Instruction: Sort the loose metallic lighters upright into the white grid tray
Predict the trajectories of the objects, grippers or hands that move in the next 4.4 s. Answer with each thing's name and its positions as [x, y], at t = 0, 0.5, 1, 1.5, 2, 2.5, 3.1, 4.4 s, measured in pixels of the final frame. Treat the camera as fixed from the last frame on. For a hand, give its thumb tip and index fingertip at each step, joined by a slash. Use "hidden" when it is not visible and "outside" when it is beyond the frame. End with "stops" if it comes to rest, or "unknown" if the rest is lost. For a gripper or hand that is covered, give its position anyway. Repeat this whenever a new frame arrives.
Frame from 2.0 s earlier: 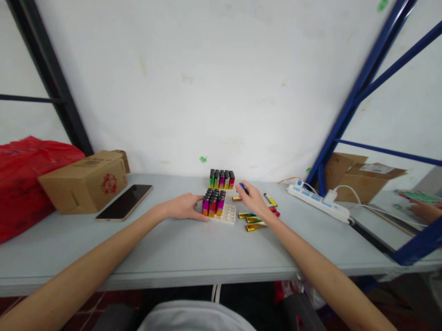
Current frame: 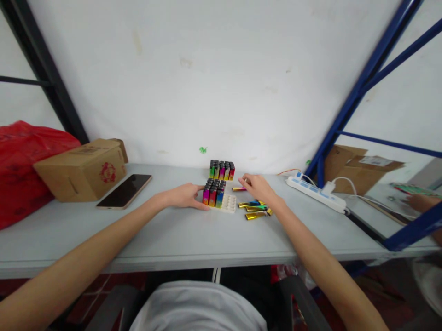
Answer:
purple and gold lighter: [239, 189] [243, 182] [247, 181] [244, 183] [243, 183] [241, 181] [229, 190] [227, 191]
blue and gold lighter: [249, 204] [249, 204] [249, 204] [249, 204] [249, 204] [249, 204] [249, 204] [241, 194]
left hand: [211, 210]/[209, 197] [214, 210]/[210, 193] [209, 209]/[204, 200] [211, 210]/[202, 202] [211, 210]/[202, 202] [211, 210]/[203, 203] [210, 210]/[201, 204] [211, 210]/[207, 202]
right hand: [238, 181]/[241, 187] [242, 185]/[243, 185] [246, 170]/[243, 176] [240, 173]/[243, 186] [241, 173]/[243, 187] [238, 172]/[233, 183] [229, 184]/[230, 186] [247, 194]/[245, 189]

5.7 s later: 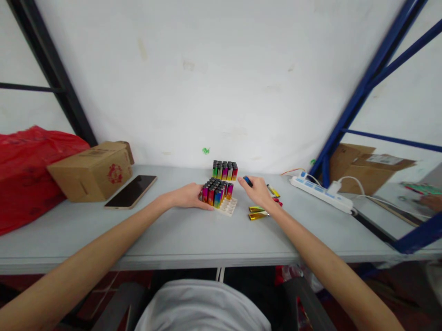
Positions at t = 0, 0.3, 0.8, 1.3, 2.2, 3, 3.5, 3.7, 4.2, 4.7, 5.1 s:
blue and gold lighter: [248, 182] [247, 183] [244, 190] [230, 193] [230, 191] [230, 192] [230, 192] [230, 192] [230, 192] [230, 192] hidden
silver and gold lighter: [274, 191] [274, 191] [274, 191] [274, 191] [274, 191] [259, 174] [245, 182] [247, 183] [246, 182] [242, 191] [230, 195]
right hand: [240, 179]/[250, 189] [239, 181]/[247, 191] [237, 182]/[242, 189] [229, 189]/[235, 195] [228, 191]/[238, 198] [253, 175]/[253, 179] [238, 180]/[247, 190] [239, 180]/[247, 189] [239, 180]/[247, 190] [235, 183]/[238, 188] [229, 191]/[236, 195]

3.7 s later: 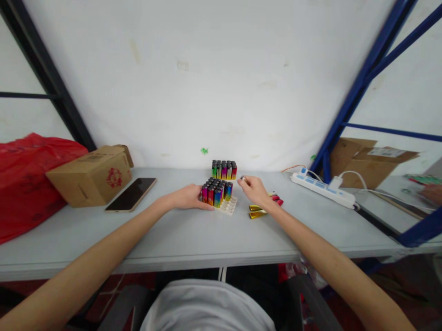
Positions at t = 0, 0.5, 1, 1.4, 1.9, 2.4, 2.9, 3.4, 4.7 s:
silver and gold lighter: [245, 181] [244, 181] [241, 189] [229, 194] stops
red and gold lighter: hidden hidden hidden hidden hidden hidden [267, 196] [262, 194] [246, 184]
right hand: [237, 179]/[246, 188] [237, 179]/[245, 188] [233, 182]/[236, 187] [227, 190]/[235, 194] [225, 191]/[232, 195] [236, 186]/[241, 195] [267, 200]/[272, 191] [270, 199]/[270, 195] [235, 182]/[246, 191]

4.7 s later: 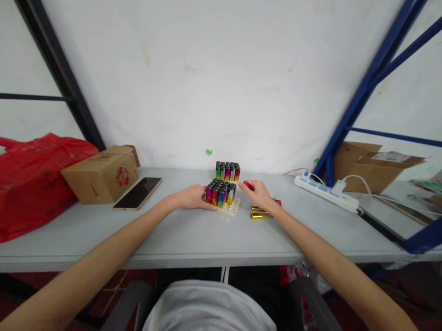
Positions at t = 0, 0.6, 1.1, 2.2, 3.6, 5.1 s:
red and gold lighter: [249, 186] [248, 186] [246, 185] [229, 197] stops
silver and gold lighter: [266, 194] [266, 194] [266, 194] [266, 194] [257, 183] [248, 184]
right hand: [238, 184]/[249, 192] [239, 183]/[249, 192] [237, 184]/[242, 190] [225, 198]/[237, 201] [257, 173]/[255, 178] [240, 184]/[249, 191]

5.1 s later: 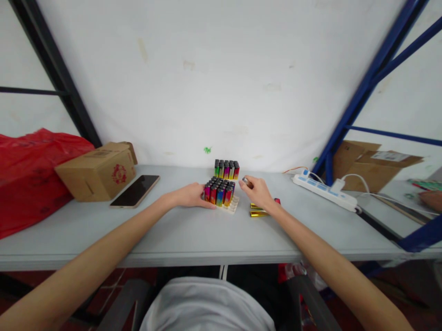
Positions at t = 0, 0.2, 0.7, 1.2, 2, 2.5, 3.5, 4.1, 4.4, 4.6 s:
silver and gold lighter: [247, 182] [244, 182] [229, 198] stops
silver and gold lighter: [261, 213] [261, 213] [261, 213] [261, 213] [258, 190] [255, 183] [251, 180] [248, 180] [241, 190] [239, 189]
right hand: [240, 183]/[248, 189] [237, 183]/[239, 185] [229, 195]/[235, 196] [235, 190]/[243, 198] [253, 192]/[255, 193] [248, 177]/[254, 185] [243, 178]/[253, 188] [241, 179]/[246, 186] [237, 183]/[243, 191] [236, 184]/[242, 192]

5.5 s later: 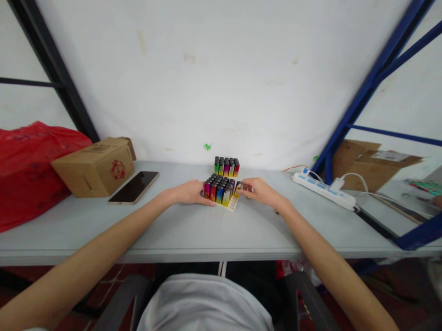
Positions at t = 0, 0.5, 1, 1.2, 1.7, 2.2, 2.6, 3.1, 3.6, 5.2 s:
green and gold lighter: hidden [255, 190] [255, 179] [255, 180] [252, 181] [250, 182] [249, 179] [239, 189] stops
red and gold lighter: [280, 203] [280, 203] [280, 203] [280, 203] [280, 203] [280, 203] [280, 203] [280, 203] [280, 203] [252, 176]
right hand: [237, 191]/[241, 193] [252, 192]/[253, 190] [251, 174]/[255, 178] [253, 169]/[251, 179] [248, 173]/[255, 186] [248, 175]/[253, 188] [248, 171]/[243, 181] [238, 184]/[241, 182] [234, 188]/[241, 187] [245, 173]/[247, 181]

